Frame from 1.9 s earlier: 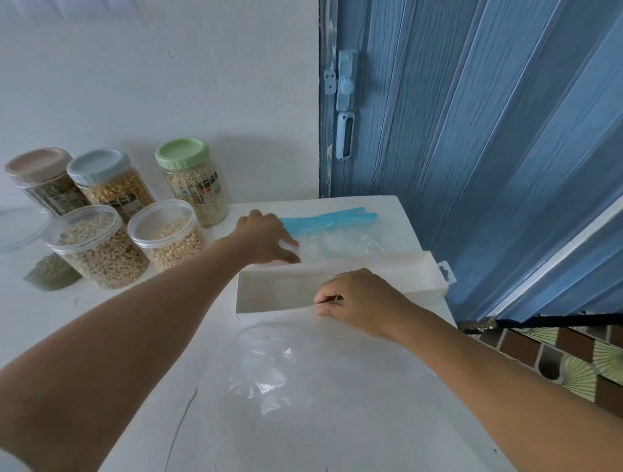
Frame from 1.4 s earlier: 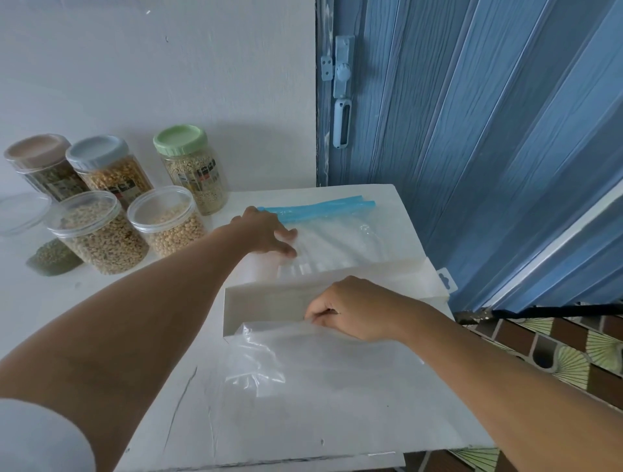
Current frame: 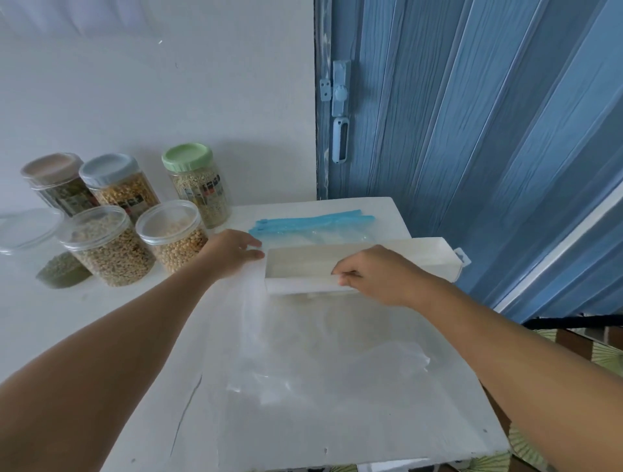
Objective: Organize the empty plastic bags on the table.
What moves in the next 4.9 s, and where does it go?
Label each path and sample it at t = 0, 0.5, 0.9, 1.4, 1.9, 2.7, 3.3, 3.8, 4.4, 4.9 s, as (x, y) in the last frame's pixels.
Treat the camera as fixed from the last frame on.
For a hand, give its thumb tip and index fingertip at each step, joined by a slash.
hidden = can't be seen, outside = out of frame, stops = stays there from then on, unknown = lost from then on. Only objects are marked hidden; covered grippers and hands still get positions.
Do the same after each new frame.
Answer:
long white cardboard box: (358, 265) (337, 196) (316, 193) (316, 198) stops
stack of clear zip bags with blue seals: (323, 309) (325, 312) (321, 306) (325, 307) (318, 297) (323, 309) (323, 309) (323, 305) (319, 286) (317, 277)
left hand: (263, 254)/(259, 246) (275, 267)/(268, 244) (273, 268)/(268, 244) (271, 261)/(265, 234) (323, 375)/(307, 299) (322, 391)/(299, 303) (311, 411)/(312, 355) (301, 368)/(305, 353) (290, 345)/(308, 303) (290, 314)/(291, 281)
right hand: (342, 277)/(339, 282) (328, 207)/(327, 214) (306, 203)/(302, 210) (297, 248)/(303, 230) (304, 317)/(314, 269) (331, 366)/(336, 301) (332, 365)/(336, 301) (345, 379)/(325, 330) (351, 338)/(331, 308) (345, 301)/(360, 301)

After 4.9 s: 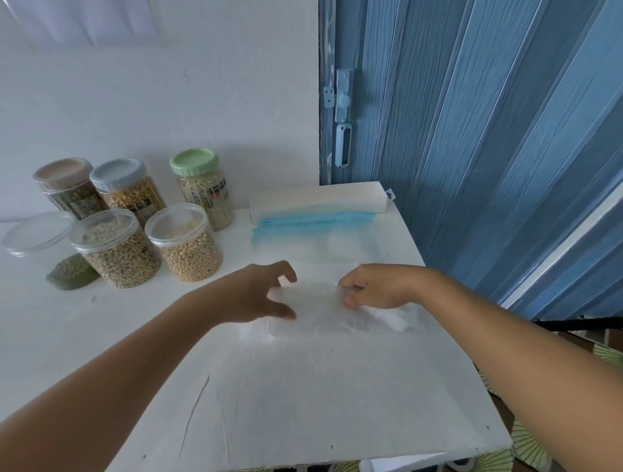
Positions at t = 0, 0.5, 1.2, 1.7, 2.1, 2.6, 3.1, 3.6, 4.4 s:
stack of clear zip bags with blue seals: (321, 277) (314, 273) (316, 271) (317, 270) (318, 266) (315, 289) (311, 271) (312, 274) (318, 264)
left hand: (295, 314)/(296, 281) (287, 297)/(291, 302) (312, 327)/(311, 285) (311, 319)/(310, 280) (288, 316)/(303, 302) (274, 310)/(284, 268) (278, 273)/(276, 255) (280, 256)/(277, 242) (311, 266)/(309, 238)
right hand: (349, 301)/(364, 301) (324, 289)/(332, 280) (338, 299)/(324, 277) (339, 330)/(332, 303) (339, 307)/(330, 296) (336, 294)/(321, 265) (353, 265)/(337, 243) (352, 253)/(344, 243) (344, 244)/(340, 238)

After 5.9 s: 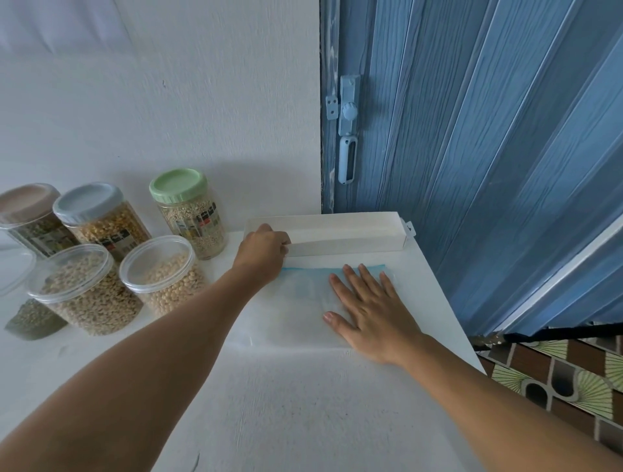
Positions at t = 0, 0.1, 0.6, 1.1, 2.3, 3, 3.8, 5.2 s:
left hand: (281, 244)/(284, 245) (280, 244)/(284, 245) (308, 356)/(304, 297) (305, 353)/(303, 298) (291, 294)/(271, 304) (315, 307)/(318, 284) (311, 301)/(317, 275) (277, 323)/(282, 263)
right hand: (329, 311)/(333, 272) (329, 311)/(333, 272) (330, 312)/(334, 271) (336, 346)/(324, 305) (366, 298)/(361, 297) (376, 291)/(373, 286) (330, 312)/(333, 279) (337, 315)/(321, 251)

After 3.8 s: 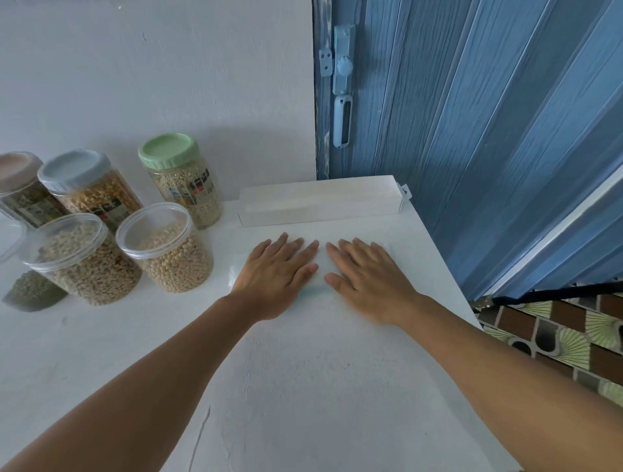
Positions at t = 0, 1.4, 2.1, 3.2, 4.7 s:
stack of clear zip bags with blue seals: (317, 272) (306, 266) (312, 179) (311, 202) (322, 208)
left hand: (310, 263)/(315, 239) (278, 285)/(280, 227) (281, 184)/(278, 147) (280, 186)/(277, 198) (286, 214)/(282, 204)
right hand: (330, 273)/(330, 242) (336, 275)/(319, 213) (344, 168)/(336, 136) (343, 192)/(338, 188) (358, 202)/(357, 201)

